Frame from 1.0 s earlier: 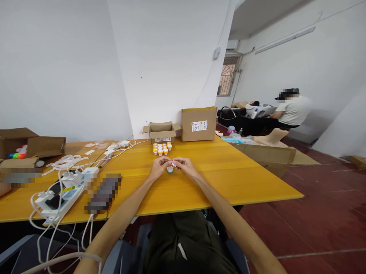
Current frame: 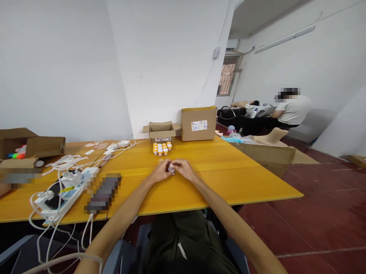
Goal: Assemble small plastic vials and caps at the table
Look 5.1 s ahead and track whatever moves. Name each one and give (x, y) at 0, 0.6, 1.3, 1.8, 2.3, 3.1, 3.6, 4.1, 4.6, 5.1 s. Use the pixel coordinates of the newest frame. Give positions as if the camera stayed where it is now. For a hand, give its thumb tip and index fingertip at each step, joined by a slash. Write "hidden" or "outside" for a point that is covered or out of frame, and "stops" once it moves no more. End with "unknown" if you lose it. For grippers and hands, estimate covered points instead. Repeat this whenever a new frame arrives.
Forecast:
clear plastic cap: hidden hidden (161, 160) (161, 160) (161, 160) (161, 160) (161, 160) (168, 158) (175, 157) (170, 159)
right hand: (170, 167)/(169, 168) (170, 167)/(168, 169) (171, 168)/(170, 169) (171, 168)/(169, 169) (171, 168)/(169, 169) (170, 168)/(170, 169) (171, 162)/(171, 165) (155, 164)/(158, 163) (172, 157)/(172, 156) (169, 161)/(166, 159)

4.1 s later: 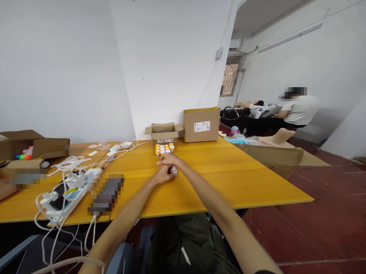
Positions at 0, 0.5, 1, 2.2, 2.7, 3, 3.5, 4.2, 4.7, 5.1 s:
clear plastic cap: (170, 160) (177, 158) (173, 160) (174, 165) stops
left hand: (176, 175)/(176, 169) (177, 174)/(176, 170) (177, 174)/(174, 166) (177, 174)/(174, 166) (175, 169)/(173, 165) (175, 167)/(175, 164) stops
right hand: (157, 165)/(160, 165) (174, 158)/(174, 157) (172, 162)/(168, 160) (174, 167)/(170, 166) (175, 169)/(173, 166) stops

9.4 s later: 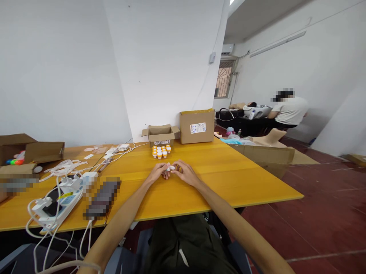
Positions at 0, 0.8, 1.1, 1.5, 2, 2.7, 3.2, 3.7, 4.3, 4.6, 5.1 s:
left hand: (170, 163)/(170, 172) (173, 169)/(173, 168) (174, 172)/(173, 166) (174, 172)/(172, 166) (174, 173)/(172, 167) (175, 175)/(172, 168) (175, 176)/(171, 168) (175, 175)/(171, 169) (175, 177)/(170, 169) (175, 174)/(169, 167) (172, 166)/(169, 159)
right hand: (171, 170)/(171, 169) (171, 167)/(175, 174) (173, 163)/(177, 176) (174, 163)/(178, 176) (171, 168)/(174, 171) (172, 168)/(175, 172) (172, 169)/(175, 171) (172, 168)/(175, 172) (170, 171)/(173, 172) (170, 169)/(173, 172) (171, 166)/(169, 168)

